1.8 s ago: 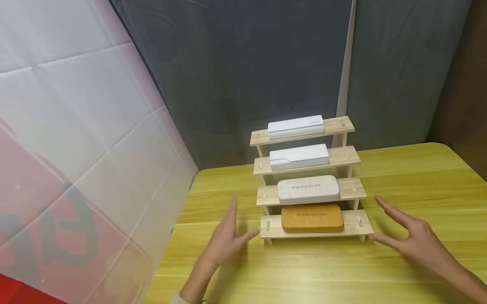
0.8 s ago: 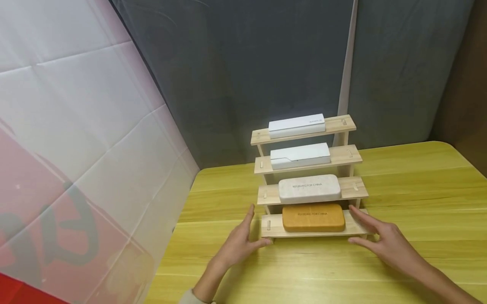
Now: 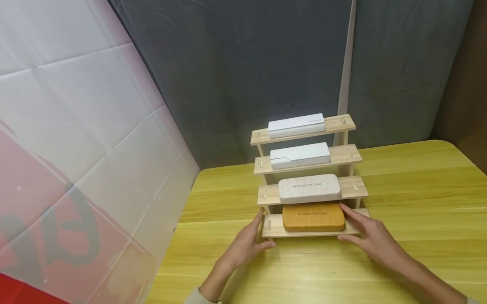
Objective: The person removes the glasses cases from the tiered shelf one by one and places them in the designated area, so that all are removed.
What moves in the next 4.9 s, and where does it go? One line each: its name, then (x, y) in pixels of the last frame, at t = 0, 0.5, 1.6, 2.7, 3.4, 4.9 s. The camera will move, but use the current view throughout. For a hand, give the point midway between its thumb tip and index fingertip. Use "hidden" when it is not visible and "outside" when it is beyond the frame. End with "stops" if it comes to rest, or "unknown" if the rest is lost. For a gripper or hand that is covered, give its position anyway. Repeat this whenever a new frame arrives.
orange-brown glasses case: (314, 217) (313, 217) (313, 217) (324, 215) (343, 203) (388, 157)
right hand: (327, 218) (322, 214) (321, 214) (333, 211) (356, 200) (404, 154)

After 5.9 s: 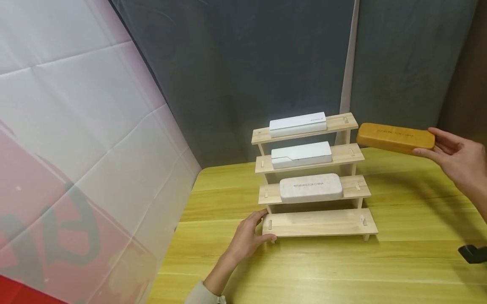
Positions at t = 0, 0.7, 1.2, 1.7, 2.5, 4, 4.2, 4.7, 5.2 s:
orange-brown glasses case: (396, 139) (392, 146) (394, 164) stops
right hand: (411, 136) (402, 143) (406, 161) (412, 160) (377, 154) (318, 182) stops

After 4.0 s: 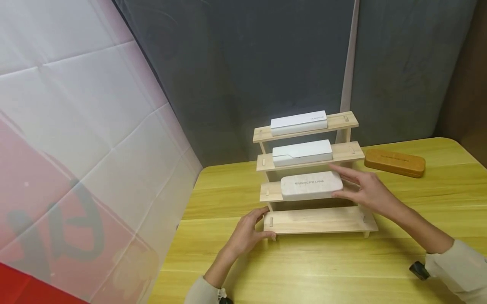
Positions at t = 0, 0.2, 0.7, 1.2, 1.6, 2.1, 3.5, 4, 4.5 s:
cream rounded glasses case: (312, 185) (312, 185) (312, 185) (311, 185) (312, 185) (311, 185) (313, 184) (319, 182) (334, 178)
left hand: (263, 219) (261, 217) (251, 197) (257, 189) stops
right hand: (319, 180) (319, 180) (320, 181) (319, 181) (319, 181) (319, 181) (320, 179) (327, 177) (345, 174)

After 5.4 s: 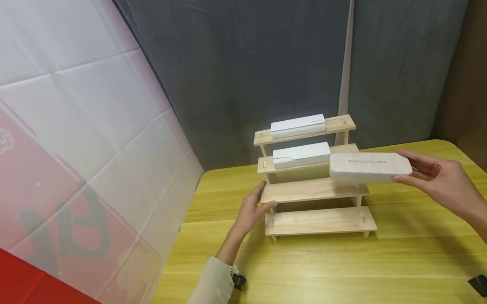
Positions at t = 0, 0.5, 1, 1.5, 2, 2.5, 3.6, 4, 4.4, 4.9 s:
cream rounded glasses case: (370, 166) (391, 164) (401, 161) (404, 158) (406, 159) (399, 165) (391, 175) stops
right hand: (384, 163) (404, 161) (411, 160) (417, 160) (419, 159) (409, 164) (400, 179) (400, 177) stops

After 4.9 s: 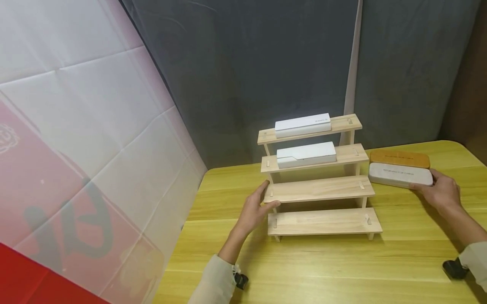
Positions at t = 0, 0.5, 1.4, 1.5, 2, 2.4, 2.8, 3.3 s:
right hand: (409, 176) (412, 172) (414, 170) (414, 170) (415, 163) (404, 155) (388, 144) (353, 147)

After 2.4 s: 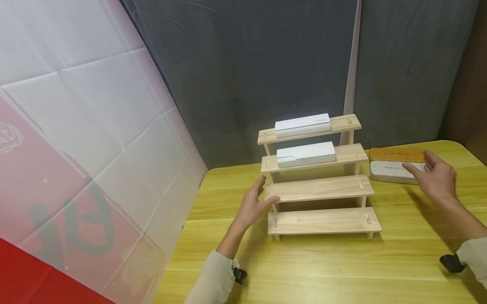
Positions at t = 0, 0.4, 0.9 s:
left hand: (261, 185) (257, 178) (258, 168)
right hand: (403, 155) (387, 144) (352, 147)

